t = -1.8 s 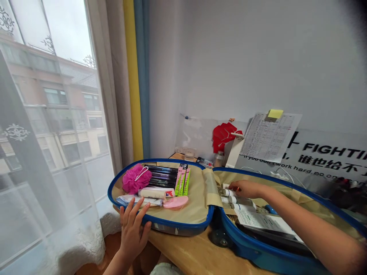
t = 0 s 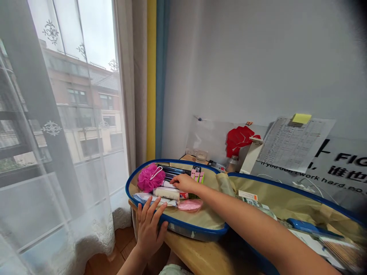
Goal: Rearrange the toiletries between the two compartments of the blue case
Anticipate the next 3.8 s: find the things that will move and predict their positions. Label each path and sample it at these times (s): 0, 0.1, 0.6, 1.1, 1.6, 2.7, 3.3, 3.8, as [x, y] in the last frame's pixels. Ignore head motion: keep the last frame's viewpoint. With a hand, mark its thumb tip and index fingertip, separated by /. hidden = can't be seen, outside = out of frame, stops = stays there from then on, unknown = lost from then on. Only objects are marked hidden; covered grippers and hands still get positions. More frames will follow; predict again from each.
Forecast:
gray tube with white cap: hidden hidden hidden [247, 201] [244, 174] [172, 180] stops
right hand: [169, 186]/[170, 183] [169, 185]/[170, 183] [214, 175]/[214, 175] [250, 209]/[251, 208] [238, 177]/[238, 175] [170, 182]/[170, 178] [232, 188]/[232, 188] [254, 216]/[252, 210]

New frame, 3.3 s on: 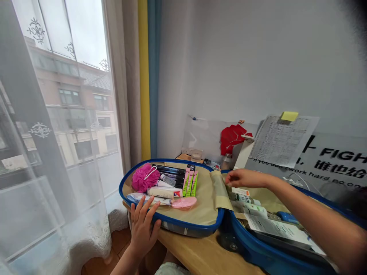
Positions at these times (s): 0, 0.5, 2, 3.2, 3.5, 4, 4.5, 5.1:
black tube with white cap: [242, 209] [248, 209] [176, 170] [173, 176] stops
long white box: [275, 228] [275, 228] [275, 228] [275, 228] [275, 228] [267, 226] [268, 201] [170, 160]
right hand: [224, 184]/[225, 185] [246, 211]/[244, 205] [174, 170]/[176, 170] [177, 162]/[178, 161] [224, 175]/[221, 174] [279, 236]/[261, 220] [288, 206]/[268, 194] [178, 164]/[180, 158]

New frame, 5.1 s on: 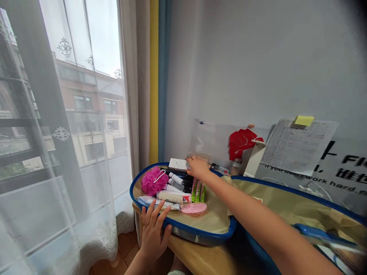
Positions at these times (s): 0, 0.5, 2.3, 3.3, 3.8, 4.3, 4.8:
long white box: [181, 165] [167, 167] [172, 168] stops
black cylindrical bottle: hidden hidden [307, 219] [167, 202] [163, 203] stops
left hand: [166, 222]/[169, 207] [166, 222]/[169, 207] [165, 220]/[167, 204] [167, 205]/[168, 186] [168, 208]/[171, 194] [165, 212]/[169, 196] [165, 212]/[168, 196]
right hand: [186, 169]/[188, 162] [172, 171]/[173, 165] [311, 224]/[296, 213] [167, 210]/[165, 194] [211, 180]/[208, 174] [259, 204]/[260, 203] [250, 200]/[250, 197]

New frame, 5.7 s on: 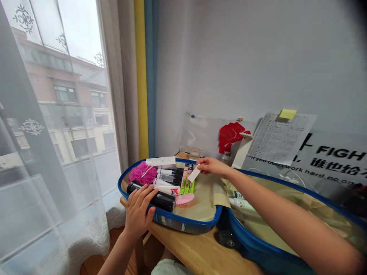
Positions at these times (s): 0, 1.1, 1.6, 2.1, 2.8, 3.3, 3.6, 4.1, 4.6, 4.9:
small white and orange box: [194, 173] [183, 185] stops
clear bottle with label: [236, 195] [236, 195] [237, 195] [236, 195] [245, 175] [169, 182] [159, 186] [158, 187] [160, 190] [160, 190]
right hand: [195, 166]/[195, 166] [228, 175]/[229, 174] [237, 196]/[237, 193] [236, 194]/[238, 193] [245, 171]/[248, 176] [175, 186]/[173, 178] [163, 191]/[161, 185] [164, 186]/[162, 183] [230, 183]/[231, 183] [241, 205]/[241, 205]

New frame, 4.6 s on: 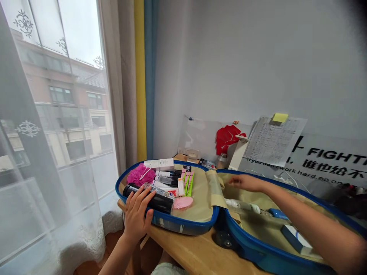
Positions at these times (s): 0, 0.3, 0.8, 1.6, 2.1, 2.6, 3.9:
white bottle with green print: [243, 205] [237, 204] [237, 204] [169, 180] [160, 184] [163, 185] [163, 185]
blue plastic toiletry item: [278, 214] [278, 214] [278, 214] [278, 214] [278, 214] hidden [257, 178]
right hand: [227, 184]/[228, 185] [238, 206]/[238, 207] [237, 203]/[238, 205] [175, 183]/[173, 176] [161, 187]/[159, 181] [193, 166]/[192, 166] [254, 167]/[253, 170]

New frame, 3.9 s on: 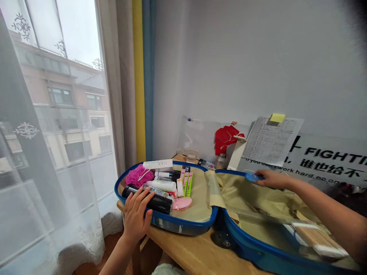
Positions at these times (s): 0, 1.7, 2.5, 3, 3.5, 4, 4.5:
blue plastic toiletry item: [255, 178] [163, 177] stops
small gold hair clip: [261, 212] [261, 212] [251, 206] [240, 183] [184, 191] [182, 194] [187, 186]
right hand: [252, 167]/[251, 170] [206, 160]/[206, 161] [246, 208]/[250, 209] [235, 182]/[237, 183] [183, 194]/[184, 191] [181, 196]/[183, 193] [183, 188]/[187, 189]

